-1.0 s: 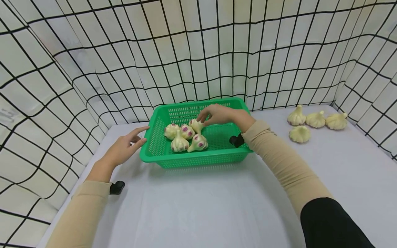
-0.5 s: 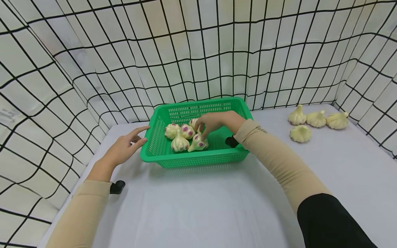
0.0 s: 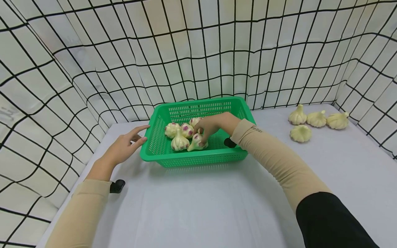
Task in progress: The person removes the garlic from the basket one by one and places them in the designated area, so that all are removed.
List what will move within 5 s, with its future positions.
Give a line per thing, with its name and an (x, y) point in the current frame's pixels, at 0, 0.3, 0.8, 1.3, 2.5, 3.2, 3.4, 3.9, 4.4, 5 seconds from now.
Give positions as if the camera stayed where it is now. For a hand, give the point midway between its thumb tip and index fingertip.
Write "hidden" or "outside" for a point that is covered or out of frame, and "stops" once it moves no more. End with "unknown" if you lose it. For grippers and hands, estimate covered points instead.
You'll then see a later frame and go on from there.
white garlic bulb with purple marks: (198, 143) (198, 142) (201, 135) (201, 130) (218, 112) (235, 112) (242, 112) (260, 112) (276, 114) (299, 116)
right hand: (189, 140) (190, 141) (193, 135) (194, 130) (214, 113) (232, 113) (238, 113) (256, 114) (271, 116) (291, 118)

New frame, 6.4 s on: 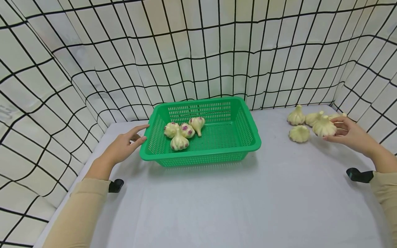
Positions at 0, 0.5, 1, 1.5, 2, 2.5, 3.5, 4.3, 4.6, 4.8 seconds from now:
white garlic bulb with purple marks: (324, 127) (321, 132) stops
right hand: (317, 129) (315, 133) (314, 134) (314, 134) (316, 130) (318, 124) (263, 107) (232, 96) (219, 96) (210, 99)

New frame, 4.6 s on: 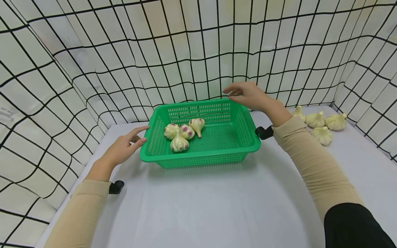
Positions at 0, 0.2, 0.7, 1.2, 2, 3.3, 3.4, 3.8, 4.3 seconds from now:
white garlic bulb with purple marks: (197, 125) (197, 125) (197, 125) (197, 125) (199, 125) (210, 120) (210, 119) (213, 116) (216, 115)
right hand: (218, 97) (209, 100) (196, 111) (190, 120) (193, 125) (201, 121) (202, 120) (204, 116) (208, 117)

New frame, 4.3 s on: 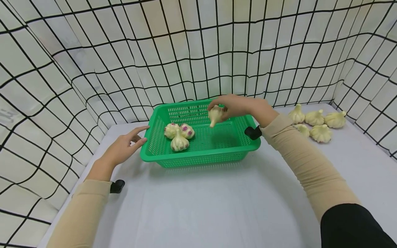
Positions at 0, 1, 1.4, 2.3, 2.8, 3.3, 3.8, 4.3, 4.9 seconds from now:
white garlic bulb with purple marks: (216, 114) (234, 118) (248, 118) (285, 117) (303, 117) (329, 114) (349, 118) (351, 129) (345, 134)
right hand: (208, 116) (226, 120) (239, 120) (276, 118) (295, 118) (319, 114) (338, 115) (340, 124) (338, 130)

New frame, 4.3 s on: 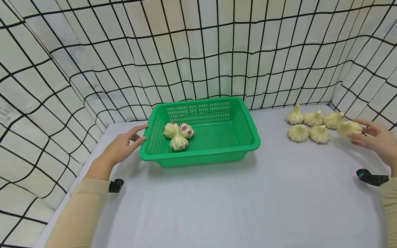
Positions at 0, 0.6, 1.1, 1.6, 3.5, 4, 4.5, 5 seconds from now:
white garlic bulb with purple marks: (349, 130) (344, 135) (343, 135) (340, 135) stops
right hand: (338, 125) (337, 131) (338, 132) (339, 132) (292, 101) (261, 97) (233, 98) (210, 99)

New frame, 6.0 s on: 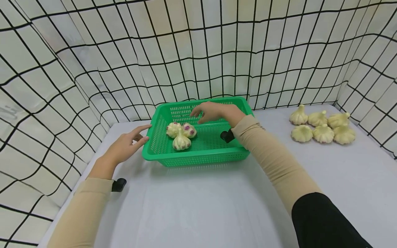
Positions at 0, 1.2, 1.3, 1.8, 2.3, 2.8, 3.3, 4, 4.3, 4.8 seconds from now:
white garlic bulb with purple marks: (189, 130) (194, 131) (193, 131) (196, 132) (201, 127) (207, 120) (211, 115) (218, 112) (225, 112) (237, 115)
right hand: (186, 120) (184, 131) (184, 131) (186, 132) (191, 128) (197, 122) (204, 116) (214, 114) (220, 114) (233, 116)

